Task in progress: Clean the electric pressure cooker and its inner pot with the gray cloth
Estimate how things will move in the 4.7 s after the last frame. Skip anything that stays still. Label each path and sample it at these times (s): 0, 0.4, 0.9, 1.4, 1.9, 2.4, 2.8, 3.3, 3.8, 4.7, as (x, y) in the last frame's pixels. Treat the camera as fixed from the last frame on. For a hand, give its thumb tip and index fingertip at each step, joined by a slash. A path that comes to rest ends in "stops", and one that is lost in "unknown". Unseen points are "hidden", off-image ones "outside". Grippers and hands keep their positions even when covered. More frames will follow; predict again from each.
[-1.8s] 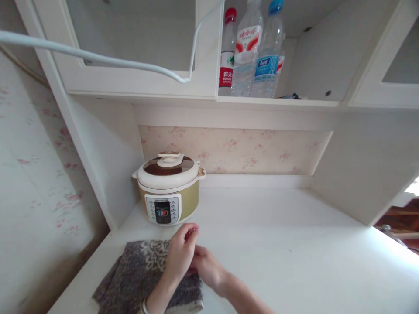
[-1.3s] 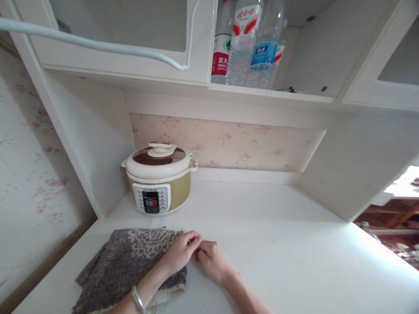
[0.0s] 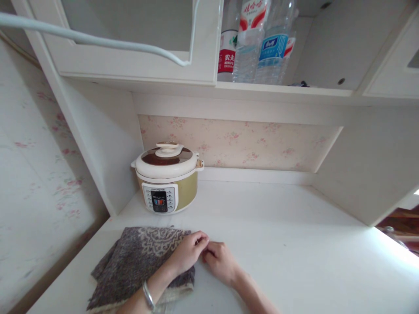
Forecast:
gold and white pressure cooker body: (168, 190) (168, 190) (168, 190) (168, 190) (168, 190) (168, 190) (168, 190) (168, 190) (168, 190) (185, 191)
white and brown cooker lid: (166, 160) (166, 160) (166, 160) (166, 160) (166, 160) (166, 160) (166, 160) (166, 160) (166, 160) (187, 161)
left hand: (208, 238)/(210, 246) (208, 238)/(210, 246) (209, 239)/(210, 246) (208, 238)/(210, 246) (208, 238)/(210, 246) (208, 238)/(210, 246) (209, 238)/(211, 245) (208, 238)/(211, 242) (198, 230)/(198, 224) (194, 224)/(193, 220)
right hand: (209, 256)/(203, 263) (207, 255)/(204, 262) (202, 249)/(205, 262) (202, 249)/(205, 262) (202, 249)/(204, 263) (203, 248)/(203, 262) (203, 248)/(202, 262) (203, 246)/(205, 260) (208, 168)/(206, 172) (221, 163)/(220, 165)

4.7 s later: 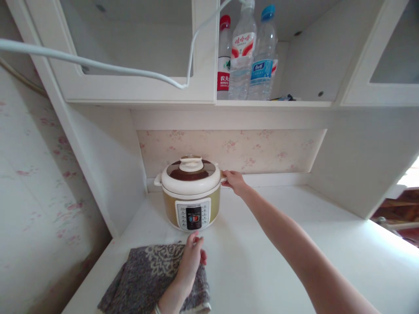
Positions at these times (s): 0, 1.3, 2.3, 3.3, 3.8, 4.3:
gray patterned cloth: (155, 277) (155, 277) (233, 276) (264, 285) (265, 268) (265, 268)
gold and white pressure cooker body: (191, 204) (235, 200) stops
white and brown cooker lid: (191, 174) (235, 170) stops
right hand: (223, 172)/(222, 174) (208, 281)/(201, 284) outside/(220, 295) (243, 219)/(244, 230) (223, 152)/(232, 149) (224, 155)/(228, 155)

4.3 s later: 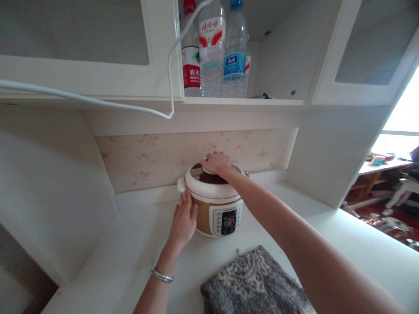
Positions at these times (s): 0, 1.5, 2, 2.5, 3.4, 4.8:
gray patterned cloth: (255, 286) (255, 286) (255, 286) (255, 286) (255, 286) outside
white and brown cooker lid: (215, 178) hidden hidden (281, 199) (284, 210) (284, 210)
gold inner pot with black lining: hidden (216, 178) (216, 178) (216, 178) (218, 177) (126, 202)
left hand: (197, 205)/(189, 190) (196, 211)/(189, 195) (198, 214)/(190, 196) (194, 192)/(194, 195) (200, 178)/(198, 179) (67, 204)/(43, 210)

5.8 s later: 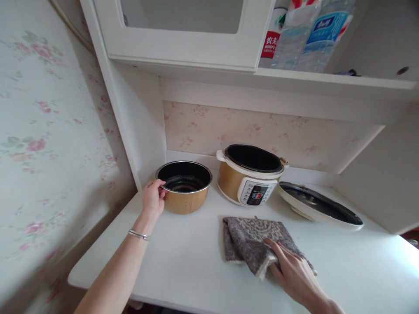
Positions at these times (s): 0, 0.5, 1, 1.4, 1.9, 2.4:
gray patterned cloth: (262, 244) (254, 240) (253, 244) (206, 162) (184, 174) (184, 185)
left hand: (164, 181)/(159, 184) (168, 185)/(164, 187) (165, 184)/(162, 192) (165, 184)/(162, 193) (164, 182)/(162, 192) (164, 182)/(163, 190)
right hand: (276, 259)/(263, 241) (272, 258)/(250, 235) (245, 215)/(238, 214) (208, 145)/(205, 151) (187, 181)/(182, 186) (182, 191)/(182, 188)

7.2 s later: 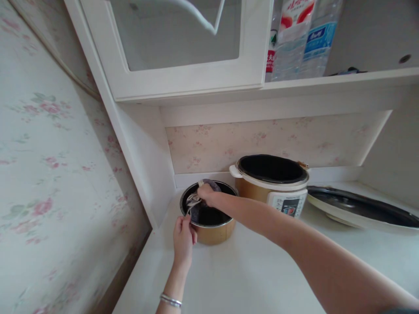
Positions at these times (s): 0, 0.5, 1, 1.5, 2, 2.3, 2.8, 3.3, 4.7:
gray patterned cloth: (199, 199) (200, 198) (201, 196) (203, 195) (275, 216) (298, 260) (246, 245) (306, 276) (239, 210)
gold inner pot with black lining: (210, 215) (210, 212) (210, 213) (211, 215) (212, 211) (212, 211) (213, 211) (210, 211) (208, 203)
left hand: (189, 215)/(189, 226) (190, 215)/(189, 226) (190, 215)/(190, 225) (189, 215)/(190, 227) (184, 217)/(180, 218) (189, 215)/(185, 211) (194, 222)/(195, 214) (191, 224)/(191, 216) (199, 213)/(200, 202)

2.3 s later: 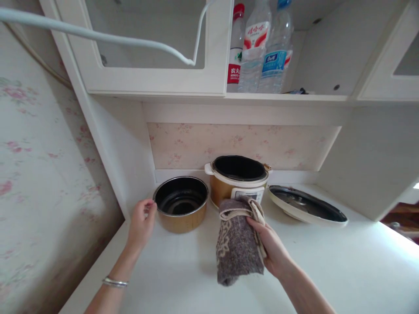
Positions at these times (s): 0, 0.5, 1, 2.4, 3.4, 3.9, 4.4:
gray patterned cloth: (240, 241) (204, 231) (243, 253) (206, 202) stops
gold inner pot with black lining: (181, 203) (181, 202) (179, 203) (179, 196) (183, 193) stops
left hand: (156, 204)/(154, 201) (161, 211)/(164, 205) (159, 213)/(161, 207) (166, 203)/(170, 194) (176, 201)/(178, 199) (177, 200)/(177, 200) (169, 192)/(167, 196)
right hand: (247, 218)/(242, 213) (213, 213)/(211, 205) (252, 232)/(245, 229) (200, 206)/(203, 197) stops

